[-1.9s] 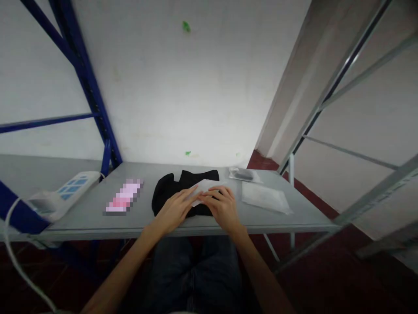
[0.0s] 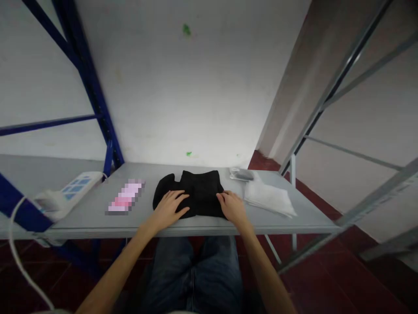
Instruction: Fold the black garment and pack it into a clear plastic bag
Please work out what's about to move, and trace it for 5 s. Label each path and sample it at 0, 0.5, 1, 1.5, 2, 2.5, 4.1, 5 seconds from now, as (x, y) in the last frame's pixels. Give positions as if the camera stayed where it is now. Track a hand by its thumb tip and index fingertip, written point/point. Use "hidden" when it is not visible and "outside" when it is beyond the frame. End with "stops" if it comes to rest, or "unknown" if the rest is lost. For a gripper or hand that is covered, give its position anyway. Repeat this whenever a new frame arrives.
black garment: (201, 194) (191, 193) (193, 193) (195, 195) (193, 196) stops
left hand: (187, 207)/(190, 196) (178, 189)/(172, 180) (178, 193)/(175, 191) unknown
right hand: (219, 194)/(218, 197) (202, 185)/(200, 177) (210, 191)/(211, 186) (225, 192)/(225, 187) (223, 185)/(222, 180) (222, 190)/(221, 186) (226, 198)/(223, 189) (224, 187)/(222, 186)

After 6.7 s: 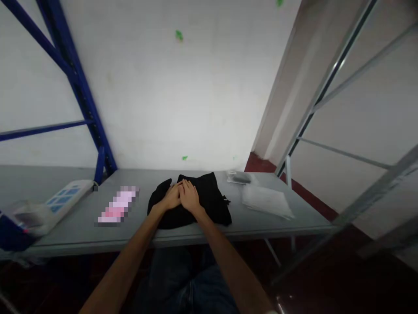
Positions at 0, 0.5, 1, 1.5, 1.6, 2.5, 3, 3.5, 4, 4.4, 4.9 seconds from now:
clear plastic bag with label: (241, 178) (241, 178) (241, 178) (241, 178) (241, 178) (242, 178) (210, 185) (205, 190) (202, 194) (199, 195) (195, 197)
black garment: (242, 178) (242, 178) (242, 178) (242, 178) (242, 178) (245, 179) (211, 187) (206, 190) (203, 194) (201, 196) (200, 201)
left hand: (185, 196)/(189, 186) (184, 193)/(185, 184) (184, 193)/(184, 183) (184, 192)/(185, 183) (184, 192)/(185, 183) (206, 213)/(206, 200) (195, 201)/(196, 189) (195, 206)/(197, 205) (186, 201)/(188, 200) (182, 199)/(183, 198) (192, 209)/(196, 208)
right hand: (181, 187)/(183, 181) (203, 190)/(204, 183) (205, 191)/(207, 182) (203, 191)/(209, 182) (202, 191)/(208, 182) (231, 181)/(229, 180) (212, 190)/(209, 188) (199, 207)/(196, 205) (224, 194)/(221, 193) (218, 196)/(213, 194) (205, 207)/(202, 198)

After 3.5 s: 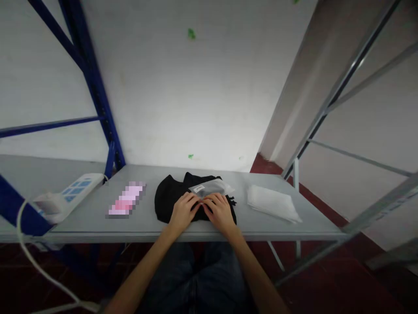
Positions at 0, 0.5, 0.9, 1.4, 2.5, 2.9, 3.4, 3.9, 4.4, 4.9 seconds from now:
clear plastic bag with label: (210, 188) (208, 191) (205, 192) (200, 194) (183, 181) (178, 175) (192, 189) (195, 189) (196, 189) (201, 189)
black garment: (212, 188) (209, 191) (207, 193) (206, 198) (211, 188) (202, 189) (205, 181) stops
left hand: (200, 203)/(202, 202) (192, 197)/(194, 197) (188, 195)/(189, 194) (197, 205)/(201, 204) (163, 186)/(165, 183) (165, 183)/(169, 182) (176, 189)/(182, 184) (180, 194)/(188, 189) (178, 192)/(182, 183) (188, 207)/(203, 198)
right hand: (204, 204)/(200, 202) (229, 193)/(227, 192) (223, 194)/(218, 192) (210, 205)/(207, 196) (224, 194)/(217, 189) (221, 194)/(209, 195) (218, 196)/(212, 190) (220, 196)/(213, 189) (220, 195)/(214, 194) (216, 197)/(212, 196)

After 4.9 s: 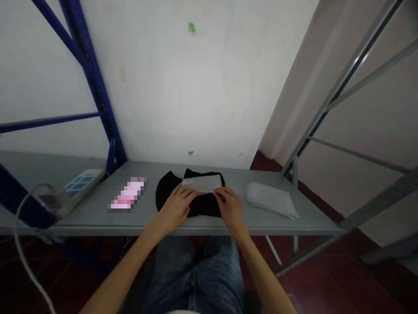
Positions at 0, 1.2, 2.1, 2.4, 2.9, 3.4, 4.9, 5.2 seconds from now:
clear plastic bag with label: (202, 184) (233, 179) (272, 197) stops
black garment: (204, 197) (204, 197) (208, 186) (207, 186) (203, 187) (204, 187) (194, 189) (201, 189)
left hand: (188, 202)/(203, 193) (188, 193)/(191, 192) (188, 199)/(190, 192) (187, 200)/(189, 194) (187, 199)/(189, 195) (187, 200)/(190, 195) (182, 187)/(180, 183) (190, 192)/(187, 188)
right hand: (216, 192)/(212, 192) (254, 184)/(250, 183) (226, 179)/(220, 175) (223, 172)/(219, 168) (213, 189)/(218, 195) (219, 185)/(221, 189) (209, 180)/(208, 176) (220, 191)/(221, 187)

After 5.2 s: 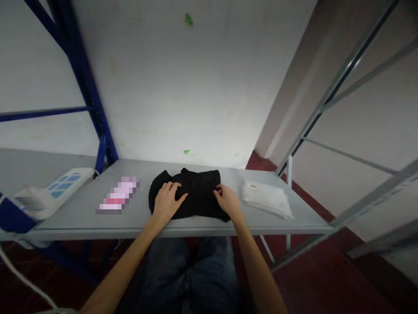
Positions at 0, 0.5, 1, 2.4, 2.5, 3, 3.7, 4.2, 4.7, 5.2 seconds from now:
black garment: (196, 190) (188, 191) (190, 194) (193, 195) (193, 194) (194, 191) (193, 195) (191, 194) stops
left hand: (185, 192)/(182, 189) (161, 178)/(144, 172) (161, 183)/(161, 179) (172, 192)/(174, 191) (177, 189)/(181, 186) (185, 165)/(185, 166) (183, 184)/(188, 176) (182, 184)/(182, 176) (183, 184)/(182, 176) (172, 180)/(161, 170)
right hand: (215, 191)/(216, 187) (212, 191)/(216, 186) (220, 186)/(222, 183) (227, 199)/(224, 196) (224, 195)/(221, 191) (223, 166)/(222, 166) (184, 180)/(186, 174) (206, 180)/(206, 173) (206, 180)/(209, 175) (211, 177)/(207, 175)

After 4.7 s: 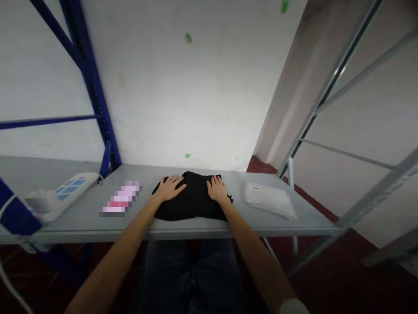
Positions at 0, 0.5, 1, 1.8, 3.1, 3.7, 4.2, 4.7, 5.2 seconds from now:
left hand: (185, 186)/(184, 178) (174, 182)/(163, 173) (165, 180)/(153, 173) (172, 177)/(166, 169) (192, 196)/(188, 185) (191, 194)/(189, 184) (191, 190)/(191, 180) (195, 209)/(195, 195) (193, 209)/(195, 196)
right hand: (208, 182)/(211, 177) (213, 178)/(209, 176) (213, 178)/(209, 177) (213, 178)/(209, 176) (202, 200)/(207, 188) (203, 198)/(207, 187) (202, 194)/(205, 184) (202, 207)/(204, 194) (201, 211)/(204, 197)

